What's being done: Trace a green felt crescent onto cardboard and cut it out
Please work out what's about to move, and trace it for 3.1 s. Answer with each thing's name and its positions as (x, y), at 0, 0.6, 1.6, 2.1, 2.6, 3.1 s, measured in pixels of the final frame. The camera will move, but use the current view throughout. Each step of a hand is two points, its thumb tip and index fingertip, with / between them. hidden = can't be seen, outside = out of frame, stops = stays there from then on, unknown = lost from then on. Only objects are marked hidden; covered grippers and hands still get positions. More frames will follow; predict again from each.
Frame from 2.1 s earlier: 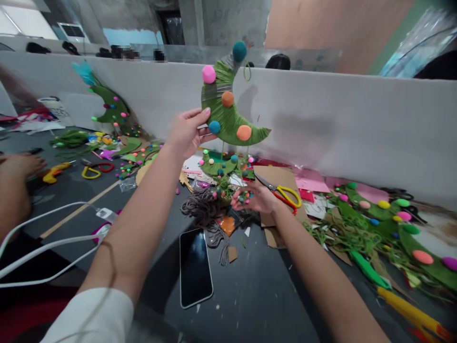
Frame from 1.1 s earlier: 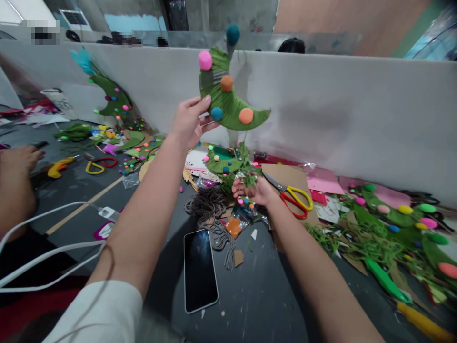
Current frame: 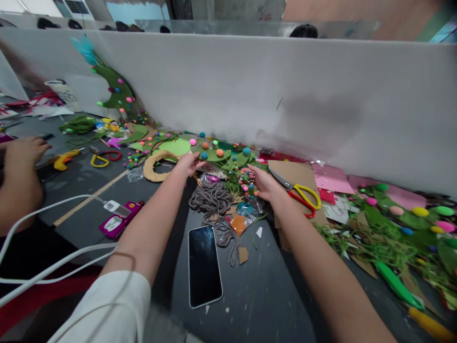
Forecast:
scissors with red and yellow handles: (294, 191) (294, 191) (302, 188) (329, 183) (311, 184) (313, 191)
large brown cardboard sheet: (295, 187) (295, 187) (295, 187) (260, 143) (269, 238) (226, 240)
tangle of green yarn: (330, 238) (330, 238) (330, 238) (330, 238) (330, 238) (310, 234)
left hand: (198, 145)/(200, 148) (198, 160)/(195, 158) (290, 203)/(285, 197) (251, 181)/(243, 169) (239, 257)/(234, 241) (199, 274)/(193, 251)
right hand: (245, 165)/(241, 171) (255, 188)/(255, 183) (308, 203)/(312, 199) (330, 196)/(334, 192) (308, 192)/(311, 191) (298, 247)/(298, 220)

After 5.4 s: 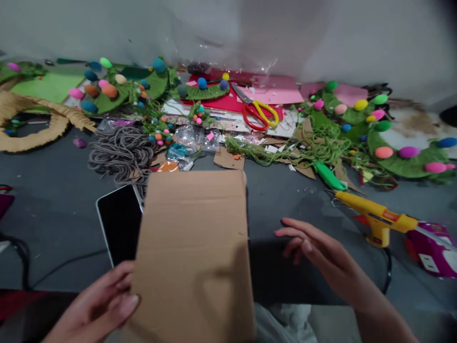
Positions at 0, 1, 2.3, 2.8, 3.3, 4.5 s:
large brown cardboard sheet: (194, 257) (241, 246) stops
green crescent ornament with pink, blue and yellow pompoms: (351, 124) (351, 124) (343, 115) (389, 49) hidden outside
left hand: (133, 293)/(139, 260) (188, 162)/(191, 160) (171, 154)/(173, 153) (170, 152)/(172, 153) (167, 151)/(170, 151) (299, 88)/(279, 73)
right hand: (299, 239)/(282, 221) (301, 218)/(295, 226) (315, 121)/(317, 117) (410, 12)/(418, 18) unknown

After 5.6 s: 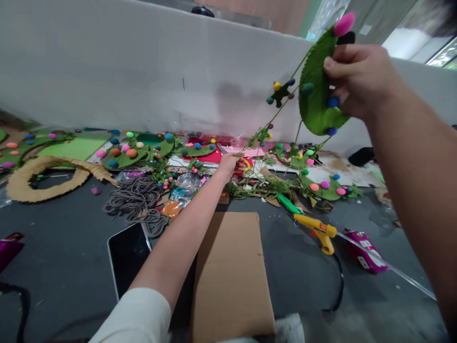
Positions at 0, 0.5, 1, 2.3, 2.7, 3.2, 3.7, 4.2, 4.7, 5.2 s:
green crescent ornament with pink, blue and yellow pompoms: (318, 93) (348, 87) hidden (320, 118) (334, 100) (331, 99) (330, 97) (331, 98) (327, 101) (325, 106)
left hand: (244, 148)/(244, 151) (212, 136)/(212, 139) (236, 142)/(236, 138) (253, 168)/(249, 164) (282, 174)/(279, 160) (299, 167)/(299, 167) (306, 166)/(290, 164) (296, 164)/(283, 160) (287, 163)/(282, 158) (289, 169)/(284, 169)
right hand: (310, 68)/(322, 67) (348, 60)/(355, 56) unknown

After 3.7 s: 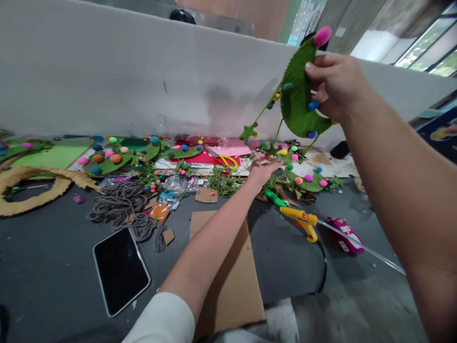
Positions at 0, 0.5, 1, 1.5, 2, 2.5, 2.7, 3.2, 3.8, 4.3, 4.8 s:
green crescent ornament with pink, blue and yellow pompoms: (298, 97) (300, 98) (298, 100) (296, 105) (296, 109) stops
left hand: (286, 161)/(272, 160) (277, 160)/(266, 157) (269, 160)/(264, 155) (271, 165)/(267, 165) (274, 166)/(269, 169) (272, 163)/(270, 171) (265, 164)/(265, 169) (267, 168)/(266, 171) (262, 166)/(263, 166) (259, 168)/(259, 167) (276, 174)/(276, 170)
right hand: (298, 71)/(304, 68) (300, 72)/(307, 70) (300, 76)/(305, 74) (293, 82)/(300, 81) (296, 89)/(301, 86) (291, 92)/(303, 90) (291, 90)/(301, 89) (290, 91)/(297, 90) (291, 90)/(296, 89) (302, 88)/(302, 86) (294, 88)/(300, 87)

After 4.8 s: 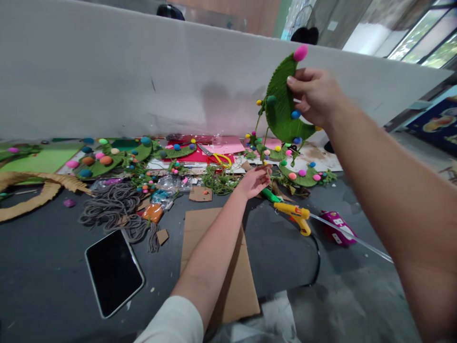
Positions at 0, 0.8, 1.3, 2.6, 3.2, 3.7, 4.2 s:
green crescent ornament with pink, blue and yellow pompoms: (281, 106) (263, 126) (198, 194) (213, 255) (214, 254) (208, 261) (194, 231)
left hand: (268, 170)/(269, 166) (232, 149)/(234, 138) (181, 185)/(183, 146) (195, 254)/(204, 242) (192, 246)/(201, 235) (190, 250)/(197, 229) (181, 219)/(176, 213)
right hand: (281, 83)/(286, 82) (261, 106)/(268, 103) (193, 162)/(204, 158) (214, 236)/(216, 231) (214, 232)/(220, 232) (202, 243)/(207, 240) (237, 192)/(227, 200)

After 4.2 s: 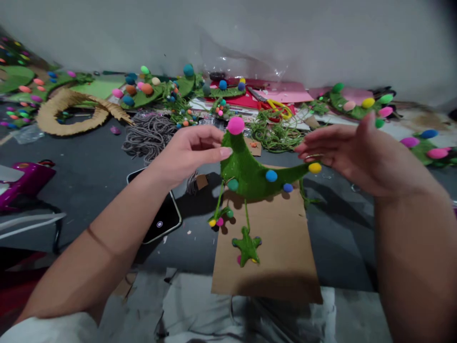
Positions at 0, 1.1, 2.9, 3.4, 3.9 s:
green crescent ornament with pink, blue and yellow pompoms: (248, 176) (330, 285) (271, 217) stops
left hand: (235, 154)/(225, 148) outside/(248, 310) (240, 175)/(257, 170) (243, 180)/(256, 162) (242, 181)/(255, 161)

